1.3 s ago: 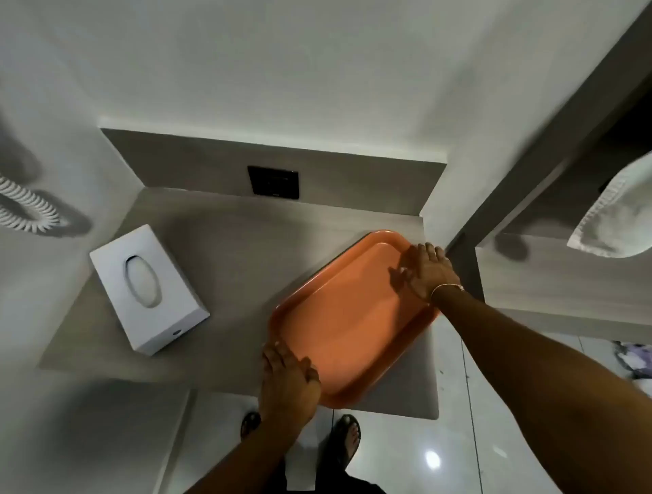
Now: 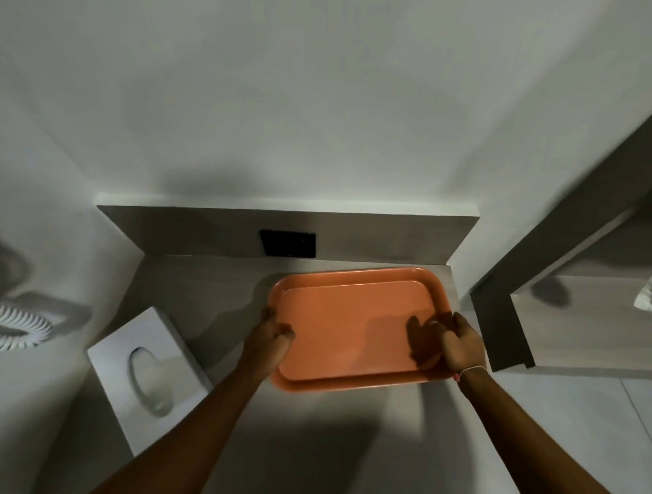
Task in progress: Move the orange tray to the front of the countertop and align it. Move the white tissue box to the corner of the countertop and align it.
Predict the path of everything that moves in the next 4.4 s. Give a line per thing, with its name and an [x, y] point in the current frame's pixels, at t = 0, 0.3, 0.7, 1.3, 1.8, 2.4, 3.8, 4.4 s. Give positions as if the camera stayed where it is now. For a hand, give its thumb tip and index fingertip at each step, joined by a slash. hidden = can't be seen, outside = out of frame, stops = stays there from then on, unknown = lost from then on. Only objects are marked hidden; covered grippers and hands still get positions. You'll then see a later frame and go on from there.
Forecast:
orange plastic tray: [360, 328] [355, 322] [356, 319] [357, 309] [363, 309] stops
white tissue box: [150, 381] [150, 381] [150, 381] [150, 381] [150, 381] [149, 385] [131, 308] [129, 301]
left hand: [291, 329]/[275, 309] [288, 312]/[273, 293] [310, 396]/[299, 358] [306, 378]/[295, 341] [131, 411]/[100, 389] [139, 414]/[103, 395] [119, 414]/[96, 397] [121, 420]/[98, 403]
right hand: [435, 325]/[441, 317] [425, 322]/[433, 312] [387, 393]/[403, 356] [383, 381]/[403, 347] [186, 379]/[189, 335] [174, 382]/[173, 343] [161, 386]/[143, 351] [159, 388]/[140, 349]

